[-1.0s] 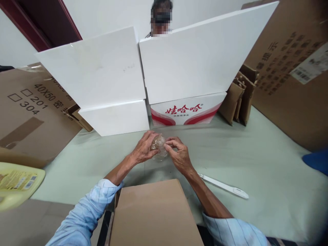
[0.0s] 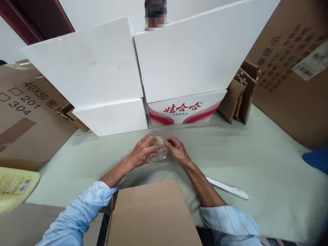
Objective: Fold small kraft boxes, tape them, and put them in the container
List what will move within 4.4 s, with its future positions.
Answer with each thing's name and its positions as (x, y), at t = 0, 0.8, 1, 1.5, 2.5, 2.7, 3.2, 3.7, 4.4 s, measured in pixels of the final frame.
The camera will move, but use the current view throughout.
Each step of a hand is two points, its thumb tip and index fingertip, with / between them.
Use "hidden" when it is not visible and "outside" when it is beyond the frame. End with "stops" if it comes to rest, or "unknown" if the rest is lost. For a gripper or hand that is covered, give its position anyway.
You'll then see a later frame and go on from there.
crumpled ball of clear tape: (159, 149) (157, 142) (158, 138) (155, 138) (158, 134) stops
small kraft box: (150, 216) (150, 216) (150, 216) (150, 216) (148, 229) (153, 228) (152, 232) (131, 183) outside
left hand: (157, 152)/(163, 146) (156, 137)/(159, 128) (156, 138)/(157, 129) (156, 147)/(154, 130) (152, 151)/(148, 135) (126, 200)/(140, 171) (123, 178)/(122, 183) (99, 178)/(112, 167) outside/(90, 188)
right hand: (163, 141)/(165, 142) (164, 134)/(164, 136) (164, 131)/(164, 133) (157, 134)/(153, 128) (189, 234)/(186, 184) (192, 244)/(188, 197) (184, 186)/(169, 170) (169, 194)/(171, 154) outside/(161, 245)

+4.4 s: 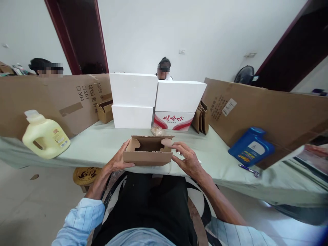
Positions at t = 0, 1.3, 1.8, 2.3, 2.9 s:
left hand: (135, 164)/(131, 137) (125, 165)/(132, 137) (123, 168)/(132, 139) (132, 156)/(132, 138) (127, 146)/(131, 138)
right hand: (171, 154)/(167, 147) (172, 157)/(171, 153) (175, 157)/(171, 153) (169, 151)/(173, 141) (170, 158)/(174, 141)

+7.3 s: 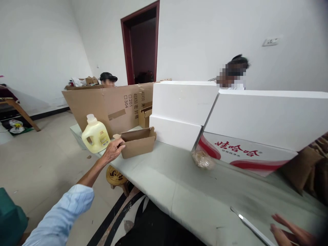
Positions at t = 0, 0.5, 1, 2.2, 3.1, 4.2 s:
small kraft box: (137, 143) (175, 187) (191, 198) (187, 187) (186, 185) (181, 182)
white utility knife: (254, 229) (254, 229) (254, 229) (254, 229) (254, 229) (204, 184)
left hand: (124, 145)/(124, 147) (152, 165)/(152, 165) (152, 220)/(171, 179) (162, 191)/(169, 164) (162, 195)/(168, 167) (157, 193)/(163, 169)

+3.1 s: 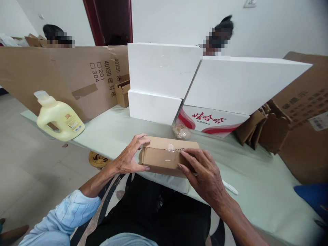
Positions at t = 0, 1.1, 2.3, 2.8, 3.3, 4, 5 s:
small kraft box: (168, 156) (164, 155) (163, 153) (165, 152) (162, 154) (165, 153) (164, 152)
white utility knife: (229, 187) (187, 153) (196, 146) (205, 166) (217, 175) stops
strip of clear tape: (170, 151) (165, 150) hidden hidden hidden hidden (157, 146)
left hand: (147, 168)/(151, 142) (142, 167)/(147, 145) (142, 168)/(146, 143) (148, 151)/(153, 143) (162, 147)/(162, 148) (159, 142)/(160, 146) (156, 139)/(156, 144)
right hand: (180, 162)/(178, 154) (190, 154)/(187, 154) (201, 149)/(200, 150) (207, 161)/(205, 160) (178, 149)/(174, 143) (178, 146)/(173, 143) (173, 144)/(169, 138)

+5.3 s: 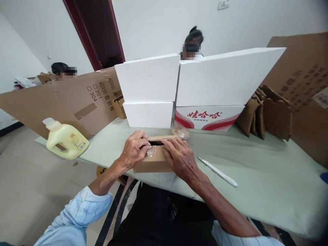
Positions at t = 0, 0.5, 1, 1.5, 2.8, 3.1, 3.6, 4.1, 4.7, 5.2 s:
small kraft box: (157, 154) (157, 155) (155, 154) (156, 162) (156, 163) (155, 164) (156, 167) (158, 169) (159, 170) (162, 169)
strip of clear tape: (151, 151) (150, 149) (148, 147) (147, 152) hidden (155, 157) (153, 151) (151, 145) (177, 125) hidden
left hand: (150, 144)/(151, 149) (150, 146)/(149, 152) (143, 144)/(142, 148) (147, 146)/(144, 151) (155, 159)/(153, 159) (153, 157)/(154, 162) (152, 155)/(150, 162) (151, 144)/(149, 147) (174, 125)/(174, 128) (181, 128)/(179, 131)
right hand: (165, 147)/(160, 142) (165, 148)/(160, 139) (166, 151)/(161, 143) (168, 165)/(163, 154) (166, 166)/(163, 157) (165, 167)/(163, 158) (167, 173)/(165, 162) (169, 181)/(168, 169) (172, 186)/(169, 175) (172, 186)/(170, 177)

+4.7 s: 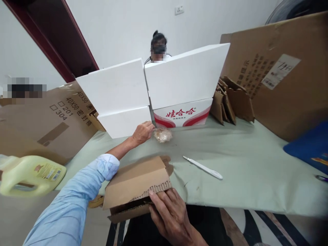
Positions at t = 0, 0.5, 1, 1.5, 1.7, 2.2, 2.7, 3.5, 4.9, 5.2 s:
small kraft box: (137, 188) (142, 185) (142, 183) (137, 185) (135, 186) (134, 180) (139, 179) (135, 177) (130, 184) (139, 185)
left hand: (153, 129)/(154, 131) (162, 130)/(161, 133) (164, 140)/(165, 133) unknown
right hand: (155, 202)/(147, 191) (155, 200)/(150, 192) (155, 199)/(151, 191) (153, 195)/(146, 184) (152, 190)/(146, 178) (147, 166)/(145, 154) (149, 181)/(148, 165) (157, 163)/(161, 147) (170, 226)/(165, 206) (193, 237)/(187, 218)

